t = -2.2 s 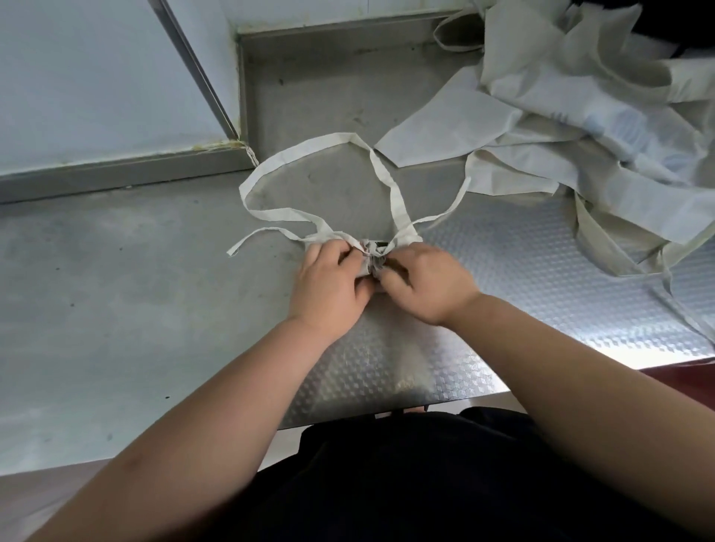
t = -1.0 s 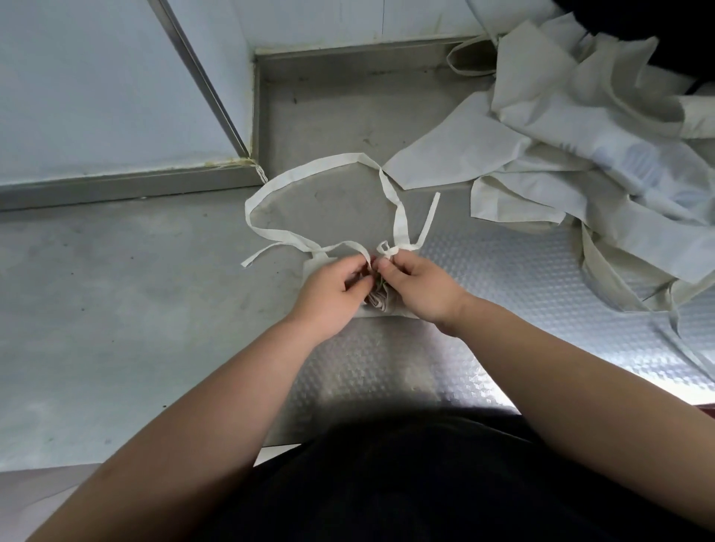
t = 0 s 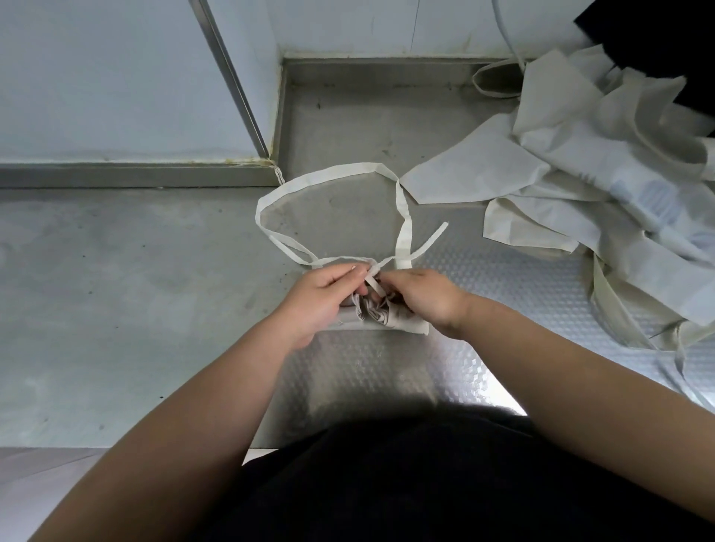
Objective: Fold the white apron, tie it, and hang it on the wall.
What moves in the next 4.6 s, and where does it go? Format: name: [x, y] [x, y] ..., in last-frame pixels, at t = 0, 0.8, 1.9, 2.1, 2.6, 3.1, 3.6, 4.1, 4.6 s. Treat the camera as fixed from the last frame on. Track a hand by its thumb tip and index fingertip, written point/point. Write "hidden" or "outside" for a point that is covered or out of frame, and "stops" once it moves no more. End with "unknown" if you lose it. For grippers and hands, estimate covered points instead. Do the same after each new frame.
left hand: [364, 265]/[378, 279] [363, 268]/[377, 277] [359, 273]/[368, 273] [354, 270]/[368, 269] [338, 255]/[338, 253] [316, 255]/[320, 253] [277, 269]/[275, 266] [366, 295]/[363, 273] [368, 309]/[365, 285]
right hand: [379, 277]/[377, 295] [364, 287]/[387, 307] [371, 268]/[373, 269] [386, 266]/[393, 254] [421, 273]/[416, 248] [405, 273]/[410, 290] [401, 296]/[418, 314] [395, 289]/[417, 312] [373, 296]/[390, 305]

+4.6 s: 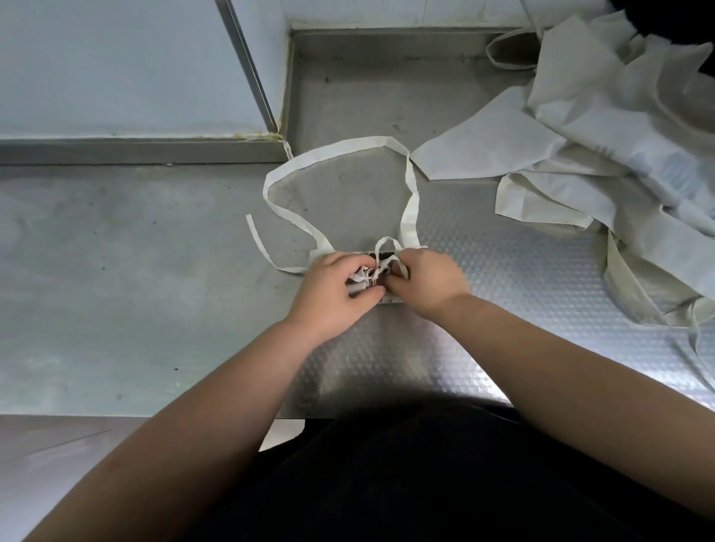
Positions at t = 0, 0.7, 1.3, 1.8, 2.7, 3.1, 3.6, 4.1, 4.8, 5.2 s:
white apron: [374, 275] [383, 275] [388, 274] [374, 278] [369, 288] [369, 291] [368, 292] [365, 286] [378, 253] [372, 262]
left hand: [379, 284]/[375, 261] [380, 281]/[375, 268] [377, 281]/[372, 268] [352, 267]/[351, 276] [324, 286]/[319, 298] [299, 308]/[310, 291] [304, 308]/[318, 302] [331, 327]/[321, 303] [340, 247]/[328, 258] [368, 260]/[311, 254]
right hand: [383, 272]/[401, 281] [391, 261]/[402, 302] [431, 259]/[437, 219] [401, 266]/[406, 288] [421, 264]/[442, 271] [431, 284]/[412, 268] [431, 287]/[412, 268] [416, 280]/[423, 285] [418, 241]/[431, 250] [396, 257]/[410, 271]

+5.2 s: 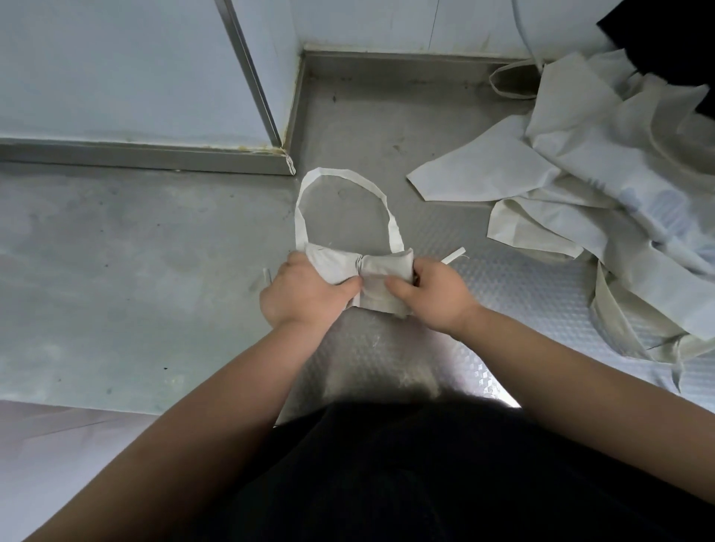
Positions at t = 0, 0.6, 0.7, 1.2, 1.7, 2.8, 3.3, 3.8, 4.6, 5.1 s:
white apron: [362, 277] [369, 267] [377, 264] [387, 271] [397, 282] [368, 279] [356, 286] stops
left hand: [359, 275]/[304, 265] [356, 285]/[330, 252] [374, 284]/[350, 268] [368, 261]/[356, 255] [384, 275]/[377, 274] [361, 255]/[374, 253] [345, 264]/[359, 245] [346, 263]/[347, 251] [345, 266]/[358, 259] [352, 257]/[348, 247]
right hand: [385, 275]/[398, 288] [371, 277]/[388, 285] [381, 274]/[403, 281] [400, 257]/[431, 278] [419, 265]/[417, 267] [374, 241]/[389, 276] [349, 251]/[351, 258] [343, 269]/[341, 262] [352, 239]/[355, 249] [356, 259]/[343, 266]

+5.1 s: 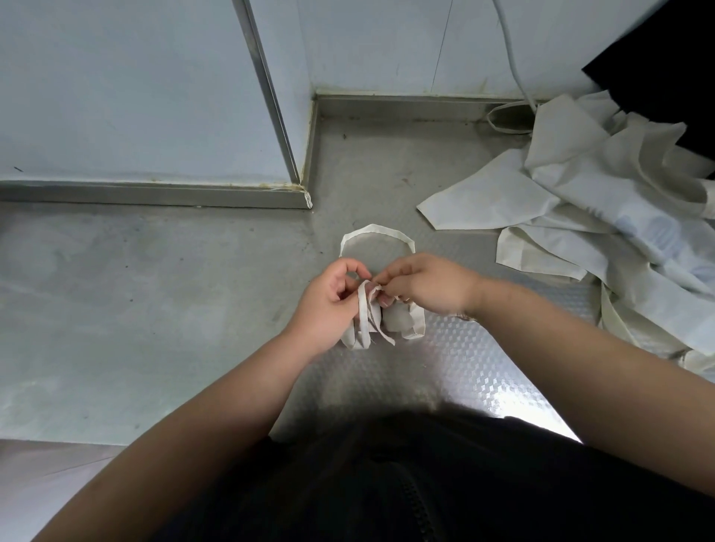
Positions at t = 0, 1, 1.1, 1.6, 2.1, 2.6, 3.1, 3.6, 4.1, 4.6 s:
white apron: [380, 314] [382, 312] [383, 313] [381, 306] [371, 295] [367, 283] [358, 282] [360, 284] [354, 282] [368, 279]
left hand: [375, 286]/[372, 278] [372, 287]/[372, 289] [369, 284]/[372, 287] [366, 276]/[368, 282] [335, 296]/[335, 297] [332, 270]/[336, 276] [331, 271]/[335, 277] [338, 268]/[345, 264] [319, 267]/[325, 274] [340, 259]/[347, 264]
right hand: [380, 289]/[367, 296] [377, 293]/[388, 305] [388, 293]/[385, 304] [379, 263]/[379, 278] [413, 252]/[408, 273] [384, 247]/[380, 269] [364, 290]/[372, 285] [371, 263]/[375, 282] [388, 245]/[386, 267] [393, 241]/[395, 262]

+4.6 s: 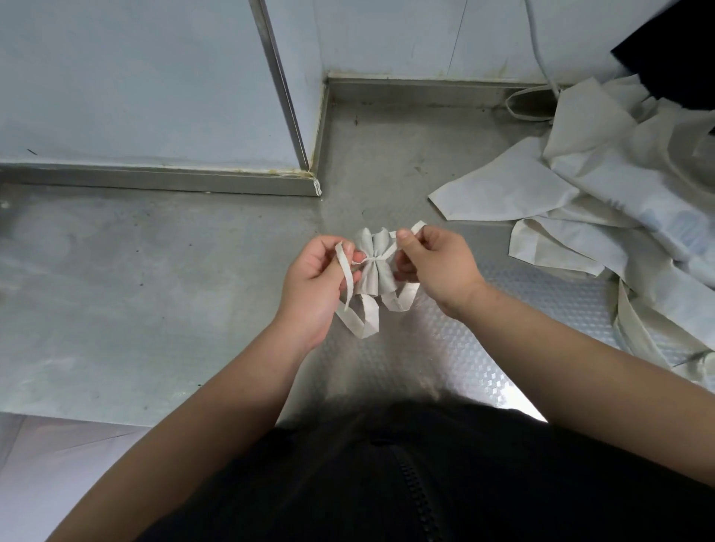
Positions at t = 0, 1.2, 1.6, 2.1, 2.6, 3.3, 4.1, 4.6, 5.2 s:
white apron: [375, 269] [372, 306] [379, 309] [381, 313] [378, 316] [378, 313] [355, 301] [361, 290] [398, 297]
left hand: [348, 248]/[354, 253] [363, 254]/[367, 279] [369, 278]/[371, 292] [370, 281]/[370, 278] [369, 279]/[367, 279] [366, 284]/[365, 284] [322, 288]/[328, 299] [325, 277]/[339, 288] [442, 285]/[381, 233]
right hand: [402, 231]/[404, 253] [375, 252]/[386, 276] [372, 257]/[380, 267] [378, 266]/[402, 291] [371, 281]/[396, 302] [371, 284]/[380, 302] [380, 283]/[386, 303] [385, 254]/[385, 275] [403, 249]/[418, 274]

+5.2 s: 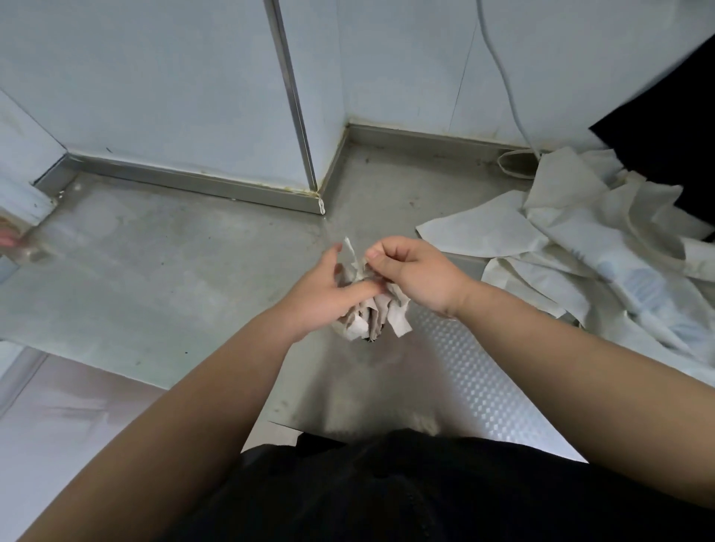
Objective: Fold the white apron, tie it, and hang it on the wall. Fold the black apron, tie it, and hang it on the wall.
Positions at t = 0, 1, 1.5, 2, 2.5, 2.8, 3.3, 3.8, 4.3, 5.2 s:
white apron: [372, 307] [288, 321] [216, 288] [60, 140] outside outside outside outside hidden hidden
left hand: [389, 285]/[357, 243] [319, 286]/[303, 233] [105, 103]/[100, 109] outside unknown
right hand: [364, 252]/[370, 272] [304, 232]/[316, 239] [241, 118]/[229, 132] outside unknown

